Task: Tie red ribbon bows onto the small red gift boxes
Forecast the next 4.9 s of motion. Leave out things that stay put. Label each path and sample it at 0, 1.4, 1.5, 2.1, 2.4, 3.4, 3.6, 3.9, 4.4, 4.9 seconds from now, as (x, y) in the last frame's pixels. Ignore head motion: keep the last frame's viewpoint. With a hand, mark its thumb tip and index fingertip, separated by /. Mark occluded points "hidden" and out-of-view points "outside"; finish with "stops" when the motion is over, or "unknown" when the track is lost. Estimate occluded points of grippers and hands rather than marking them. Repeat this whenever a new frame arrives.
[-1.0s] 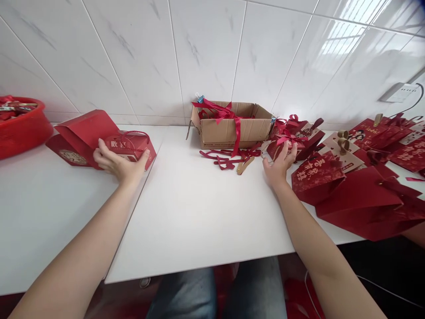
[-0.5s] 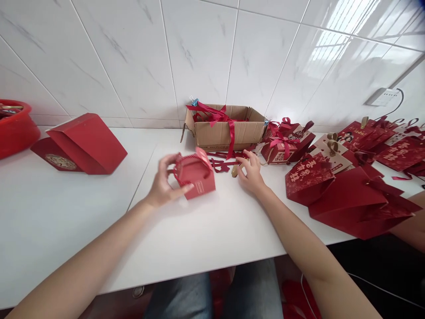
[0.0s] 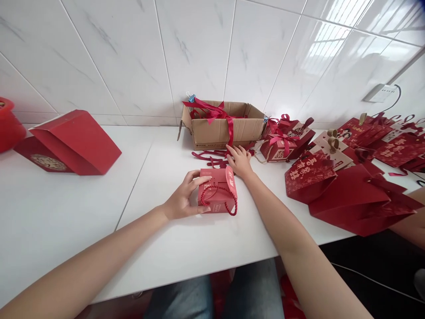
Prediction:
red satin ribbon: (230, 132) hidden hidden (261, 193) (259, 194) (266, 197) (261, 191) (262, 193) (252, 211) (252, 212)
left hand: (209, 208)/(212, 177) (201, 201)/(205, 164) (202, 202)/(207, 164) (203, 208)/(205, 167) (203, 209)/(205, 169) stops

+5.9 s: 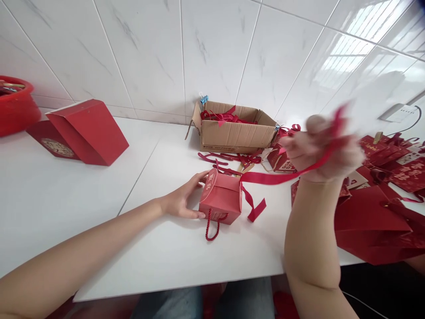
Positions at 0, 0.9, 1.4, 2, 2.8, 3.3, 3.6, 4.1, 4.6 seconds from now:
red satin ribbon: (269, 179) (239, 195) (238, 197) (240, 196) (240, 196) (239, 196) (240, 196) (240, 196) (236, 196)
right hand: (338, 139)/(295, 124) (225, 178)/(221, 177) (220, 184)/(216, 172) (217, 181)/(215, 169) (217, 180)/(215, 171) (217, 181)/(214, 171) (215, 178)/(214, 168) (216, 183)/(209, 181) (224, 179)/(213, 180)

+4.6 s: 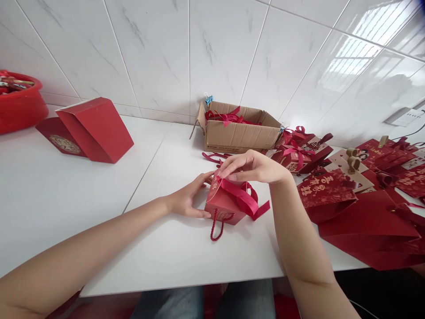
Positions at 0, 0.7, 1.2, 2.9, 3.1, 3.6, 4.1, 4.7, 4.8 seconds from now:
small red gift box with cord handles: (225, 199) (226, 198) (239, 198) (234, 197) (239, 194) (245, 191) (253, 195) (256, 194) (253, 195)
red satin ribbon: (243, 197) (267, 172) (251, 144) (231, 134) (234, 134) (258, 124) (269, 139) (272, 141) (274, 141)
left hand: (209, 218)/(220, 174) (208, 218)/(218, 171) (257, 141)/(243, 152) unknown
right hand: (231, 179)/(220, 180) outside/(391, 183) (343, 153)/(307, 115) (254, 163)/(254, 165) (266, 133)/(261, 141) (298, 113)/(277, 119) (273, 124)/(257, 135) (277, 126)/(257, 138) (278, 122)/(256, 131)

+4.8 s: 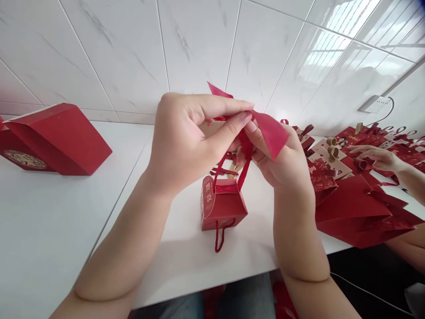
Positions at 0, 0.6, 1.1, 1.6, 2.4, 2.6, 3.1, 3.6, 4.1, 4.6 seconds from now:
small red gift box with cord handles: (223, 204) (221, 189) (220, 187) (219, 186) (216, 177) stops
red satin ribbon: (247, 142) (244, 144) (241, 145) (233, 138) (222, 162) (221, 162) (221, 164) (218, 167) stops
left hand: (249, 115)/(262, 114) (232, 161)/(237, 162) (248, 115)/(233, 148) (222, 118)/(221, 131) (189, 141)/(187, 144) (192, 151)/(185, 146) (209, 164)/(212, 155) (209, 168)/(208, 165) (208, 167)/(204, 165) (205, 165)/(200, 165)
right hand: (248, 121)/(230, 131) (250, 116)/(243, 129) (251, 125)/(242, 136) (250, 140)/(241, 147) (267, 186)/(275, 196) (262, 175)/(265, 177) (241, 156)/(236, 149) (229, 169)/(228, 170) (233, 170)/(230, 171) (233, 171)/(235, 171)

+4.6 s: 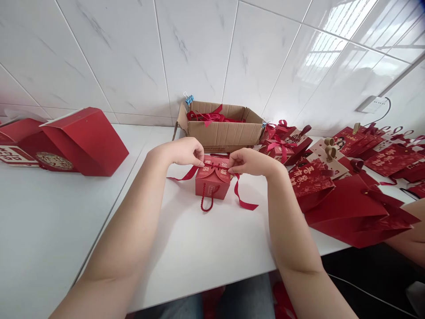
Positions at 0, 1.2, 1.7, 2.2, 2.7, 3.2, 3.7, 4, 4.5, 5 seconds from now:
small red gift box with cord handles: (213, 179) (214, 180) (214, 181) (213, 181) (214, 182) (214, 182) (213, 186) (215, 187) (222, 192) (224, 192)
red satin ribbon: (216, 167) (217, 167) (220, 166) (220, 164) (220, 166) (221, 168) (220, 173) (223, 173) (231, 175) (230, 177)
left hand: (203, 167)/(199, 166) (202, 173)/(197, 171) (221, 162)/(215, 157) (224, 156)/(219, 154) (223, 160)/(216, 156) (215, 173)/(212, 169) (214, 174)/(211, 170) (213, 176)/(210, 173) (218, 181)/(214, 179) (222, 169)/(228, 169)
right hand: (231, 172)/(233, 172) (229, 161)/(232, 168) (220, 158)/(214, 158) (223, 162)/(223, 160) (221, 164)/(220, 163) (223, 168)/(222, 166) (225, 175)/(225, 177) (225, 171)/(230, 174) (228, 171)/(226, 171) (227, 172)/(223, 172)

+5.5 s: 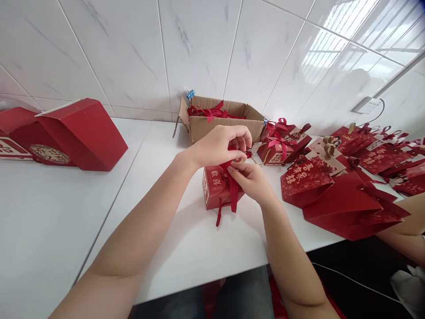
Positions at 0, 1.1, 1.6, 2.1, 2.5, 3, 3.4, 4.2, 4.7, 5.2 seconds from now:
small red gift box with cord handles: (222, 187) (222, 183) (222, 183) (223, 183) (223, 183) (222, 183) (222, 181) (225, 180) (227, 180) (213, 178)
red satin ribbon: (232, 174) (234, 165) (233, 169) (230, 168) (231, 170) (232, 169) (236, 167) (233, 161) (232, 163) (217, 166)
left hand: (242, 154)/(248, 150) (235, 160)/(226, 157) (228, 168)/(232, 155) (228, 166)/(235, 153) (228, 164)/(232, 150) (229, 163)/(234, 151) (232, 159)/(239, 150) (235, 159)/(238, 146) (229, 165)/(223, 160) (214, 159)/(219, 160)
right hand: (228, 168)/(224, 175) (231, 161)/(233, 161) (230, 162)/(231, 160) (231, 162)/(231, 164) (232, 165)/(231, 163) (233, 163)/(234, 159) (237, 161)/(239, 157) (237, 162)/(239, 158) (236, 160)/(241, 159) (221, 170)/(221, 159)

